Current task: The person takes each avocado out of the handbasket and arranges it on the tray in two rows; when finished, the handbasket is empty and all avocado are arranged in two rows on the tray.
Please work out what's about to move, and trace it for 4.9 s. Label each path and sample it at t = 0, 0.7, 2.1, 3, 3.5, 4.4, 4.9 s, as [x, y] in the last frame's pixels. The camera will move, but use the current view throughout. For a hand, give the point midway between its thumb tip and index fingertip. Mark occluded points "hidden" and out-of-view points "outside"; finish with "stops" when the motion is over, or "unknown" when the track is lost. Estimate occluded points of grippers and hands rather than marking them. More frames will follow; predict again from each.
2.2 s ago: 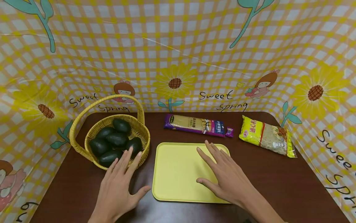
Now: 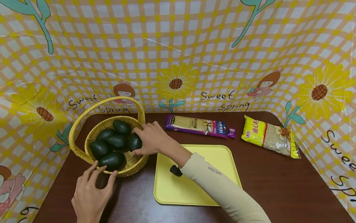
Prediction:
dark green avocado: [135, 143] [165, 144] [164, 152] stops
right hand: [143, 142] [172, 143] [169, 150] [132, 155] [128, 160] [124, 162] [126, 162]

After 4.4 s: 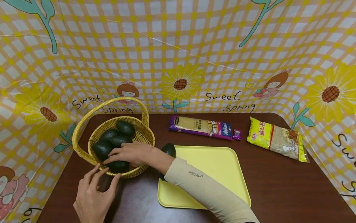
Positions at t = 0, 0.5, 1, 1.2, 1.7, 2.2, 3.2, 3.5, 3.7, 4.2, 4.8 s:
dark green avocado: [117, 165] [119, 163] [125, 152] [127, 149] [136, 143] [147, 142] [174, 140] [179, 143] [182, 146] [184, 151] [184, 153]
right hand: [128, 164] [129, 163] [133, 152] [135, 149] [144, 144] [154, 142] [181, 139] [187, 142] [190, 144] [192, 149] [191, 151]

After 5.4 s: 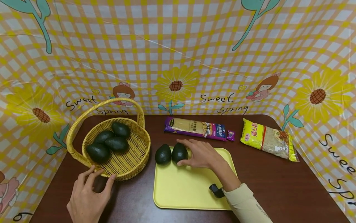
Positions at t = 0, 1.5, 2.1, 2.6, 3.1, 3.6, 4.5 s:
dark green avocado: [117, 144] [117, 144] [117, 144] [114, 144] [117, 148] [125, 153] [127, 148]
right hand: [187, 151] [144, 143] [135, 145] [126, 145] [127, 149] [132, 152] [134, 148]

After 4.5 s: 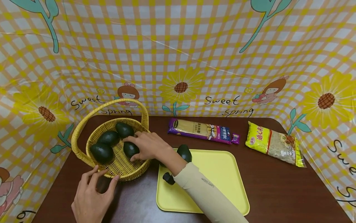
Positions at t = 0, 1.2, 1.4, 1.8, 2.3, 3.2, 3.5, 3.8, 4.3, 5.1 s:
dark green avocado: [131, 149] [154, 143] [160, 145] [169, 144] [183, 144] [199, 150] [200, 153] [201, 155] [200, 158] [200, 158]
right hand: [137, 149] [159, 144] [165, 144] [174, 144] [190, 144] [205, 149] [206, 152] [207, 155] stops

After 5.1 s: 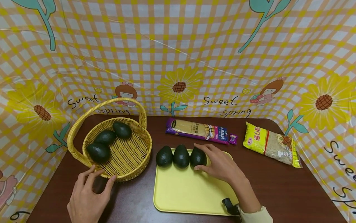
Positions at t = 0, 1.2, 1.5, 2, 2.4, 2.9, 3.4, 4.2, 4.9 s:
right hand: [204, 156] [169, 147] [158, 149] [144, 151] [136, 152] [125, 154] [116, 155] [111, 155] [112, 158]

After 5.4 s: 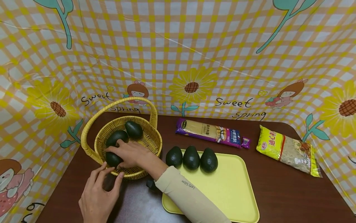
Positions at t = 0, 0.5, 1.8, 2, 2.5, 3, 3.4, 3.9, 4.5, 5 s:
dark green avocado: [113, 159] [119, 157] [139, 151] [145, 151] [155, 154] [164, 160] [169, 165] [173, 175] [174, 184] [173, 187]
right hand: [122, 158] [126, 156] [146, 151] [151, 151] [162, 155] [171, 160] [176, 166] [179, 176] [181, 184] [180, 187]

